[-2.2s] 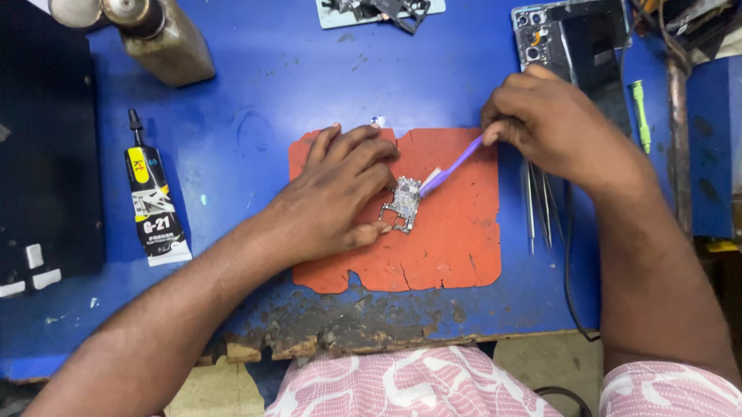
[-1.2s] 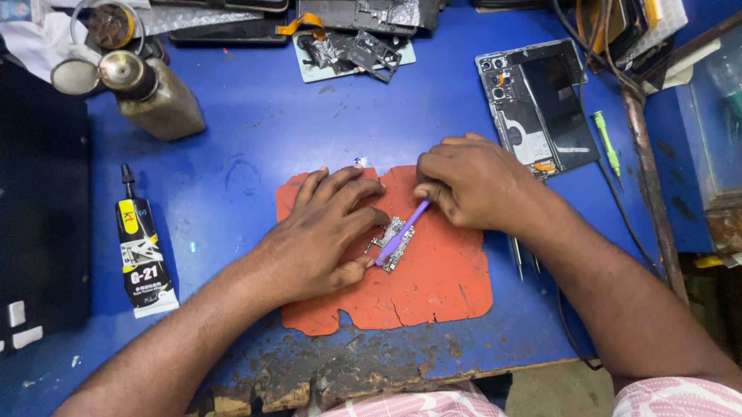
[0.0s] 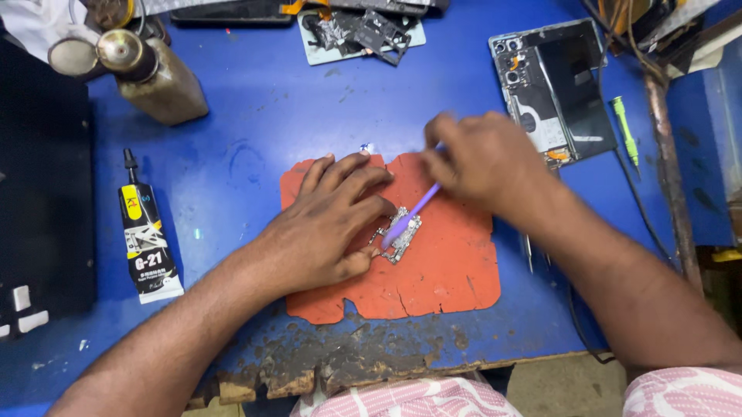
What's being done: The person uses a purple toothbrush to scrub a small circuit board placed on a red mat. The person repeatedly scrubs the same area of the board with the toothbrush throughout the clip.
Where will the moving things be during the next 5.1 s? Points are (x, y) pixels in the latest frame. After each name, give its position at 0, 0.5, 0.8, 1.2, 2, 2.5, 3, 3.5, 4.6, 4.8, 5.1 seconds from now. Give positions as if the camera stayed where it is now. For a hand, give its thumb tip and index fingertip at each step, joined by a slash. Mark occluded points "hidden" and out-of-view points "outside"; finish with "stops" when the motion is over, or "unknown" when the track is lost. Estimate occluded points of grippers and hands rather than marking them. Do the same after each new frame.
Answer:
purple toothbrush: (427, 197) (439, 189) (434, 195) (446, 176) (430, 204) (448, 181) (434, 201) (443, 182) (434, 192) (431, 193) (436, 188)
right hand: (422, 151)/(436, 134) (429, 160)/(455, 160) (429, 165)/(455, 162) (436, 149)/(460, 149) (429, 162)/(453, 158) (432, 153)/(455, 153) (434, 165)/(459, 161) (437, 151)/(457, 152) (432, 157)/(456, 157) (435, 153)/(457, 155) (435, 151)/(455, 156)

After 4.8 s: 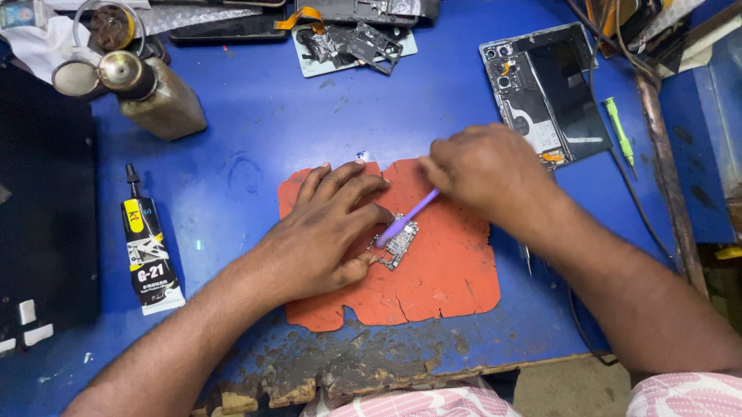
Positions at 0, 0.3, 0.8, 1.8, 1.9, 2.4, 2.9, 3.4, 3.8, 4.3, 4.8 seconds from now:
purple toothbrush: (427, 199) (431, 195) (438, 188) (440, 187) (432, 194) (432, 197) (441, 186) (425, 208) (433, 195) (429, 200) (436, 194)

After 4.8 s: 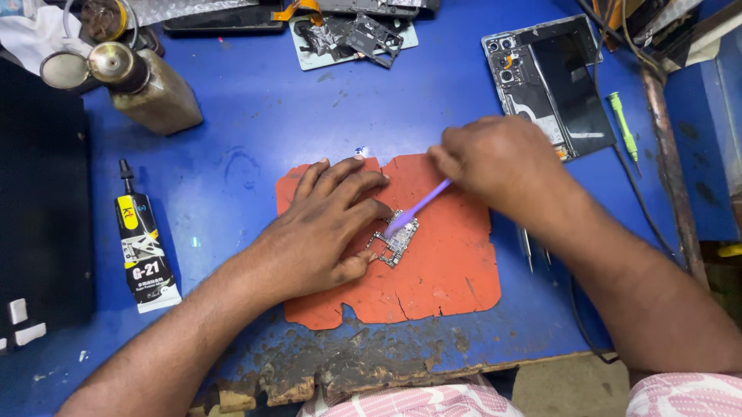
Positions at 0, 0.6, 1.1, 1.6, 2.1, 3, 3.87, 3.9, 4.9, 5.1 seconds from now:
purple toothbrush: (437, 190) (429, 199) (427, 198) (441, 185) (427, 206) (437, 194) (446, 186) (448, 183) (445, 186) (428, 211)
right hand: (430, 159)/(456, 162) (428, 161)/(452, 163) (430, 158)/(455, 158) (436, 154)/(462, 157) (430, 167)/(456, 166) (432, 159)/(453, 160) (438, 159)/(464, 159) (441, 154)/(468, 156) (432, 151)/(461, 152) (425, 175)/(449, 172)

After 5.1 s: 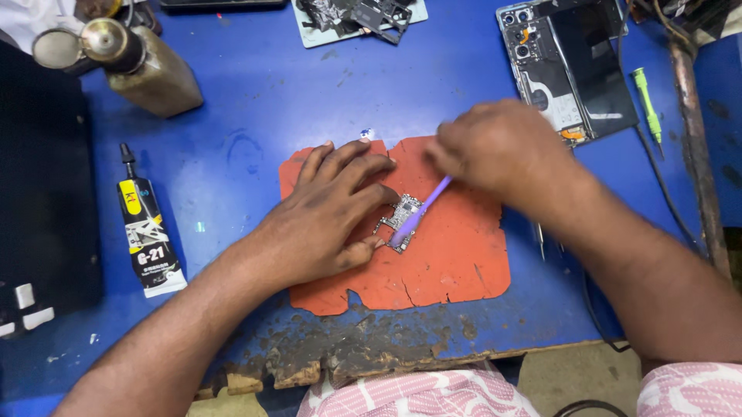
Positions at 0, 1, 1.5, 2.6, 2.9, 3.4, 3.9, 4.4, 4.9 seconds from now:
purple toothbrush: (437, 192) (447, 161) (431, 185) (443, 153) (444, 167) (429, 184) (438, 167) (429, 188) (436, 185)
small circuit board: (401, 224) (400, 221) (402, 223) (402, 217) (399, 214) (397, 215) (390, 211) (398, 215) (398, 216)
left hand: (368, 246)/(391, 199) (366, 246)/(390, 196) (371, 246)/(390, 197) (371, 222)/(387, 180) (381, 243)/(382, 198) (363, 233)/(381, 192) (362, 225)/(376, 193) (366, 229)/(380, 190) (362, 228)/(381, 197)
right hand: (434, 154)/(460, 151) (444, 126)/(471, 128) (434, 141)/(461, 137) (465, 145)/(478, 130) (464, 159)/(471, 132) (446, 178)/(455, 151) (445, 165)/(459, 141) (446, 181)/(456, 156) (451, 177)/(463, 151)

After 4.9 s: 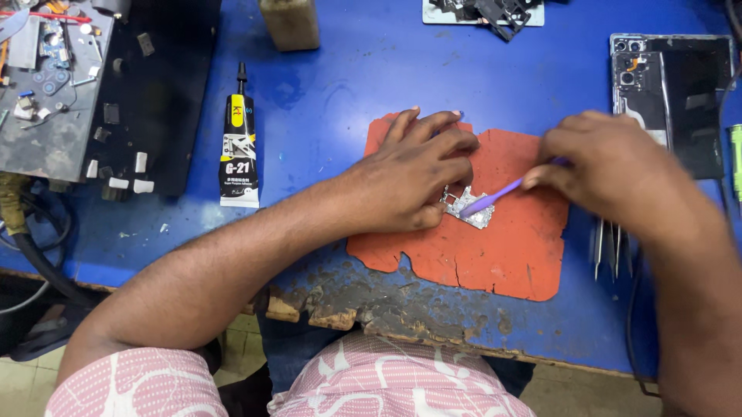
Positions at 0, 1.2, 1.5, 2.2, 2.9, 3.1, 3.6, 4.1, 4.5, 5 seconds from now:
purple toothbrush: (512, 186) (457, 170) (426, 180) (419, 176) (435, 183) (437, 180) (428, 172) (447, 191) (445, 187) (443, 182)
small circuit board: (468, 206) (488, 206) (488, 206) (488, 206) (488, 206) (495, 202) (496, 213) (500, 211) (506, 212) (508, 209)
left hand: (430, 209)/(457, 184) (453, 195)/(454, 173) (423, 189)/(439, 176) (425, 185)/(435, 180) (456, 199)/(459, 191) (461, 194)/(462, 187) (455, 184)/(455, 184) (470, 204)/(475, 201) (474, 203)/(482, 195) (467, 203)/(467, 199)
right hand: (532, 181)/(550, 159) (541, 149)/(544, 126) (560, 133)/(560, 124) (644, 218)/(650, 178) (530, 241)/(540, 186) (500, 236)/(510, 186) (505, 243)/(511, 202) (503, 240)/(512, 199) (502, 240)/(510, 196) (500, 242)/(509, 190)

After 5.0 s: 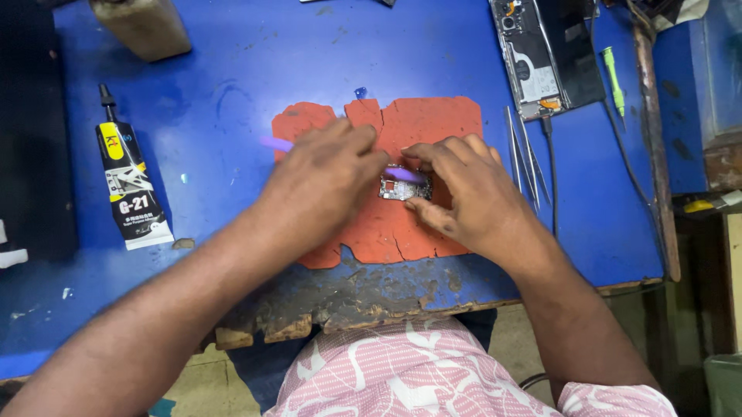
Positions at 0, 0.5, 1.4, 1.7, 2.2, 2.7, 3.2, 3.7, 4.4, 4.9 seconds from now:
purple toothbrush: (343, 161) (345, 164) (354, 173) (347, 166) (344, 164) (338, 157) (350, 169) (351, 172) (355, 171) (329, 154)
left hand: (372, 179)/(371, 173) (370, 177)/(380, 169) (372, 189)/(381, 179) (373, 182)/(372, 176) (367, 188)/(370, 179) (362, 178)/(371, 166) (370, 191)/(387, 178) (366, 192)/(379, 179) (366, 191)/(389, 170) (363, 178)/(367, 171)

